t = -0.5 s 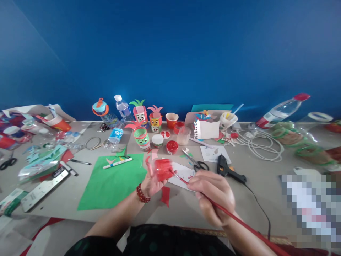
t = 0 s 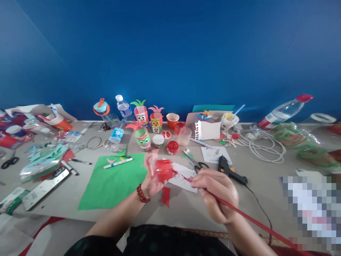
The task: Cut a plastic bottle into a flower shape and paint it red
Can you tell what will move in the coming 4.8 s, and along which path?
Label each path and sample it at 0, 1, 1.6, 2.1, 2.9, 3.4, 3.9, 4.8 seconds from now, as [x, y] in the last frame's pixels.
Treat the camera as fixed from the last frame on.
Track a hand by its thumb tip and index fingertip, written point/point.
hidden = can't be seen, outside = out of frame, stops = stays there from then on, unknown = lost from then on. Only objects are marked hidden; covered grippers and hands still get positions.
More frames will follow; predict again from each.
red-painted cut plastic bottle piece: [164, 170] [164, 171] [163, 172] [164, 172] [164, 172] [164, 172] [164, 172] [166, 178]
long red paintbrush: [226, 203] [229, 182] [229, 188] [229, 188] [229, 191] [229, 195] [229, 196] [231, 189]
left hand: [149, 160]/[168, 161] [150, 160]/[169, 162] [148, 162]/[170, 163] [148, 162]/[169, 163] [147, 162]/[169, 162] [147, 163]/[169, 162] [147, 163]/[169, 162] [148, 176]/[168, 166]
right hand: [201, 189]/[193, 191] [204, 175]/[195, 178] [207, 177]/[194, 181] [205, 175]/[193, 179] [205, 177]/[194, 181] [204, 179]/[194, 183] [204, 181]/[195, 188] [211, 177]/[201, 184]

